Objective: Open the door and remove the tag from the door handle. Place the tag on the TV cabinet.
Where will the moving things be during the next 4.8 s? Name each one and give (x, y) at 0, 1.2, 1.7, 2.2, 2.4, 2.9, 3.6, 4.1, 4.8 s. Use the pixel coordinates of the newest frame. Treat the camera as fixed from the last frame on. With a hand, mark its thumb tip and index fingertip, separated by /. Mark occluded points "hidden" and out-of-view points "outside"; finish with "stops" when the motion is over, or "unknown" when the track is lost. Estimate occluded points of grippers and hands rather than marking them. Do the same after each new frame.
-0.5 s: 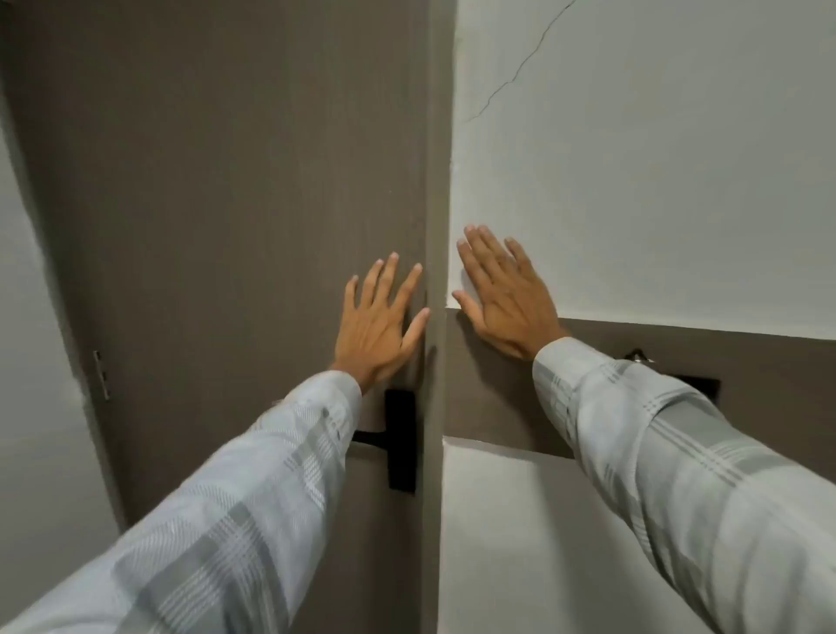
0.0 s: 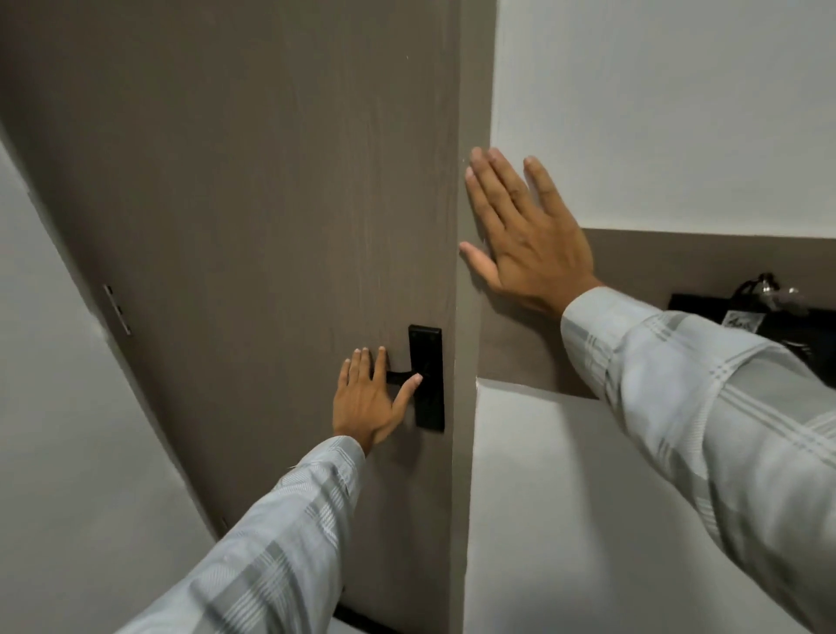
brown wooden door with black lever handle: (287, 261) (273, 273) (276, 291) (260, 359) (247, 371) (207, 392) (209, 467) stops
white do-not-disturb tag: hidden hidden (602, 552) (602, 552) (574, 604) (645, 612) outside hidden hidden
left hand: (415, 376)/(378, 347) (399, 402)/(368, 398) (366, 420)/(337, 441) (334, 500)/(268, 438) (339, 531)/(287, 458) (311, 582)/(246, 513) outside outside outside
right hand: (464, 237)/(476, 161) (476, 241)/(479, 166) (480, 316)/(471, 250) (397, 550)/(397, 479) (375, 578)/(372, 552) (369, 492)/(372, 497) outside outside outside

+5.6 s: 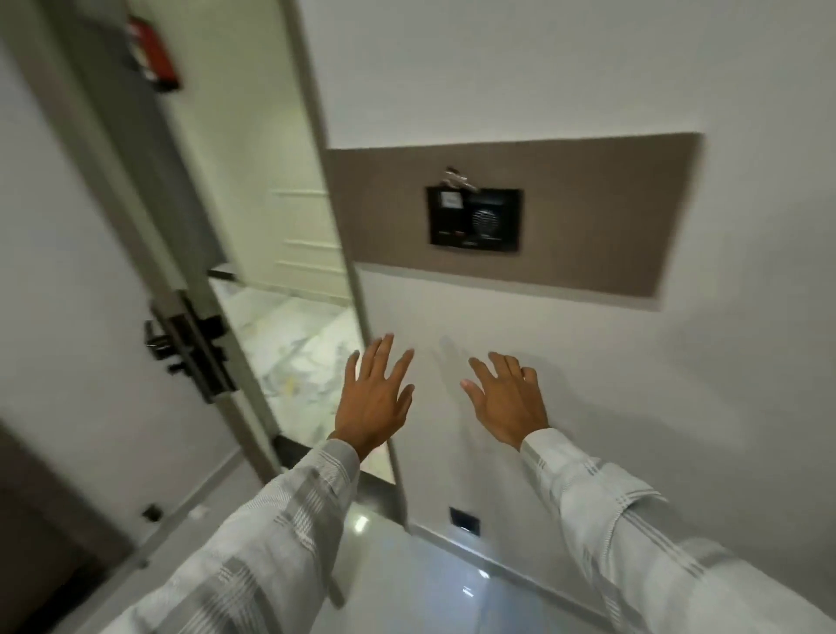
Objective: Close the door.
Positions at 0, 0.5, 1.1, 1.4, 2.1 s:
brown wooden door with black lever handle: (163, 294) (163, 294) (165, 222) (202, 213) (219, 198)
left hand: (411, 386)/(407, 350) (178, 342)/(135, 317) (251, 342)/(202, 297) (286, 315)/(256, 273) (301, 295)/(293, 267)
right hand: (465, 379)/(471, 360) (171, 286)/(141, 251) (189, 278)/(175, 246) (261, 253)/(252, 226) (299, 229)/(296, 205)

